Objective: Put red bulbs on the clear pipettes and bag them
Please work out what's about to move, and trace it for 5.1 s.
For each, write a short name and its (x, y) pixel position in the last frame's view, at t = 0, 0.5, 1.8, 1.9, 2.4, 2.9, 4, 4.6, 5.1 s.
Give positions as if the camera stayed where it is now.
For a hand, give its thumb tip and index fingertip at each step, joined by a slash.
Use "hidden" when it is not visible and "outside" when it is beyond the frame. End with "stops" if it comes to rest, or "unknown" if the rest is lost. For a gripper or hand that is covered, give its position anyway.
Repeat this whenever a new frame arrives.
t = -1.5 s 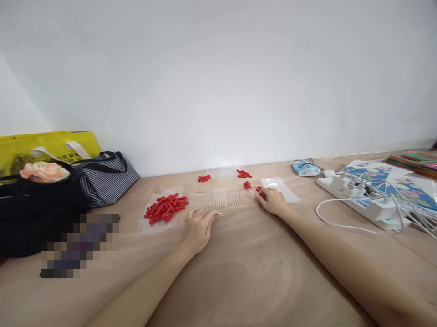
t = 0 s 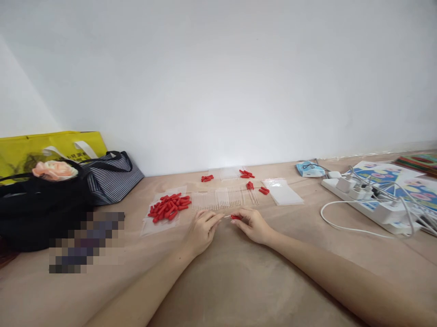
red rubber bulb: (236, 217) (237, 220) (237, 224) (237, 221) (239, 209) (261, 180) (254, 187) stops
clear pipette: (225, 216) (227, 219) (228, 224) (228, 222) (227, 216) (261, 194) hidden (257, 197) (257, 197)
clear pipette: hidden hidden hidden hidden hidden hidden (242, 194) (221, 218) (225, 215)
left hand: (218, 221)/(226, 217) (214, 224)/(228, 219) (222, 227)/(230, 227) (223, 226)/(230, 225) (222, 223)/(223, 224) (222, 233)/(224, 220) (230, 228)/(234, 220) (222, 213)/(226, 216) (221, 218)/(224, 218)
right hand: (233, 222)/(231, 222) (235, 222)/(231, 223) (232, 228)/(230, 227) (233, 226)/(230, 225) (233, 215)/(235, 215) (256, 183)/(258, 186) (243, 197)/(244, 196) (219, 222)/(222, 229) (265, 191)/(265, 190)

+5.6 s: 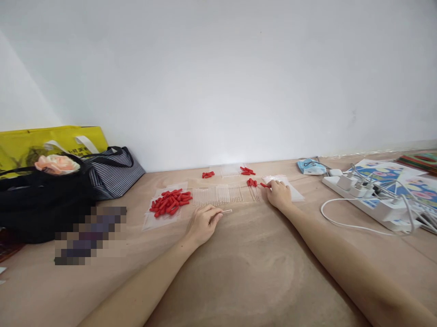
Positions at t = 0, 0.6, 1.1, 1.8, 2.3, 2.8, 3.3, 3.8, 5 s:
red rubber bulb: (268, 185) (238, 209) (239, 211) (239, 212) (238, 217) (237, 218) (238, 219) (241, 213) (260, 174)
clear pipette: (225, 211) (226, 210) (227, 213) (229, 212) (229, 217) (229, 218) (230, 219) (230, 215) (262, 188)
left hand: (221, 214)/(225, 214) (222, 213)/(225, 213) (221, 215)/(227, 211) (222, 216)/(231, 213) (218, 220)/(230, 217) (219, 221)/(231, 218) (223, 221)/(234, 218) (225, 218)/(225, 218) (226, 217)/(229, 215)
right hand: (269, 188)/(268, 187) (243, 212)/(233, 208) (238, 215)/(234, 214) (235, 216)/(232, 217) (236, 219)/(232, 221) (236, 221)/(231, 221) (235, 223)/(231, 223) (236, 217)/(234, 215) (257, 177)/(256, 176)

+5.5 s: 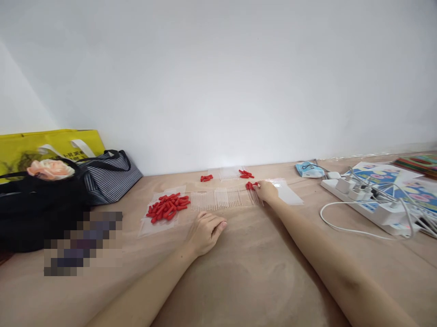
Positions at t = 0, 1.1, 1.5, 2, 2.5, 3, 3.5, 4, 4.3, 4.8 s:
red rubber bulb: hidden (261, 181) (228, 195) (212, 216) (211, 214) (212, 217) (212, 218) (217, 215) (219, 215) (217, 218)
clear pipette: hidden hidden hidden hidden hidden (240, 196) (241, 194) (236, 207) (230, 216) (228, 219)
left hand: (224, 224)/(227, 225) (224, 224)/(227, 224) (218, 219)/(218, 205) (214, 217)/(219, 213) (213, 216)/(216, 214) (215, 219)/(218, 217) (215, 220)/(217, 218) (217, 218)/(221, 214) (219, 219)/(223, 216) (221, 219)/(224, 222)
right hand: (254, 186)/(256, 187) (260, 184)/(260, 182) (226, 197)/(227, 194) (212, 216)/(218, 211) (236, 196)/(234, 197) (240, 194)/(243, 193) (241, 191)/(244, 195) (240, 212)/(240, 215) (237, 220)/(235, 222) (233, 225)/(230, 226)

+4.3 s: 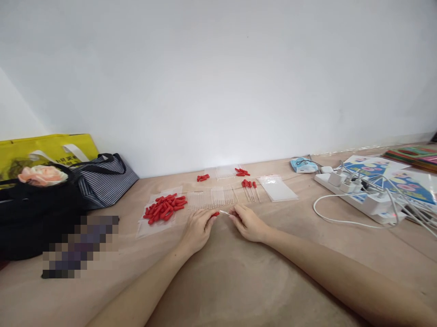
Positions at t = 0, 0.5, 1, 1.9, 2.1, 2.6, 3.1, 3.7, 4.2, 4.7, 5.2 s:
red rubber bulb: (215, 213) (212, 216) (216, 223) (217, 227) (218, 227) (212, 225) (215, 225) (214, 217) (258, 184) (256, 187) hidden
clear pipette: (226, 213) (224, 217) (227, 222) (226, 225) (226, 224) (225, 222) (225, 223) (227, 216) (257, 193) (255, 195) hidden
left hand: (216, 217)/(220, 214) (218, 217)/(220, 220) (221, 224)/(222, 229) (223, 228)/(222, 233) (224, 228)/(224, 232) (220, 226)/(221, 227) (221, 227)/(223, 228) (219, 224)/(219, 212) (215, 224)/(215, 215) (215, 224)/(217, 219) (215, 224)/(217, 220)
right hand: (233, 218)/(231, 220) (230, 222)/(227, 223) (234, 223)/(230, 225) (229, 225)/(227, 229) (229, 225)/(226, 229) (230, 222)/(229, 225) (229, 222)/(227, 226) (235, 217)/(233, 218) (256, 190)/(256, 186) (256, 193)/(255, 190) (238, 193)/(239, 190)

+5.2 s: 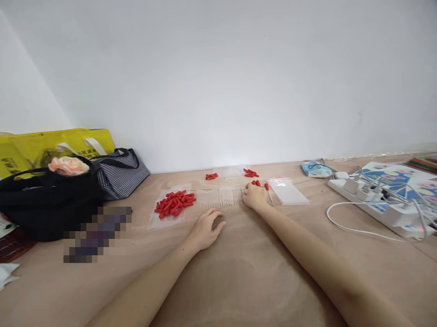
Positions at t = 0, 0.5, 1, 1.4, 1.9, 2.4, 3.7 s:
red rubber bulb: hidden hidden (167, 199) (221, 214) (221, 213) (219, 218) (224, 226)
clear pipette: hidden (243, 195) (246, 202) (240, 208) (233, 213) (234, 219) (235, 224)
left hand: (223, 223)/(226, 218) (188, 201)/(183, 202) (177, 203)/(175, 206) (224, 216)/(225, 213) (224, 215)/(226, 214) (225, 219)/(227, 220) (229, 229)/(232, 228)
right hand: (246, 193)/(247, 190) (249, 192)/(249, 188) (251, 209)/(251, 212) (247, 211)/(245, 214) (241, 217)/(236, 218) (240, 223)/(236, 225) (241, 225)/(238, 227)

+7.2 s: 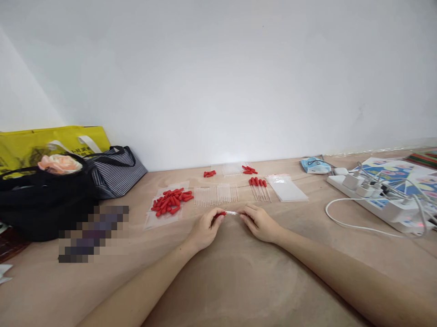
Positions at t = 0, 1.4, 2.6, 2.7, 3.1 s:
red rubber bulb: (221, 213) (220, 226) (267, 188) (267, 189) (260, 187)
clear pipette: (232, 213) (231, 224) (269, 196) (269, 197) (262, 196)
left hand: (223, 217)/(227, 217) (228, 227)/(227, 229) (218, 225)/(220, 220) stops
right hand: (243, 217)/(236, 217) (237, 225)/(234, 227) (265, 190)/(264, 189) (265, 190)/(264, 189) (259, 189)/(258, 188)

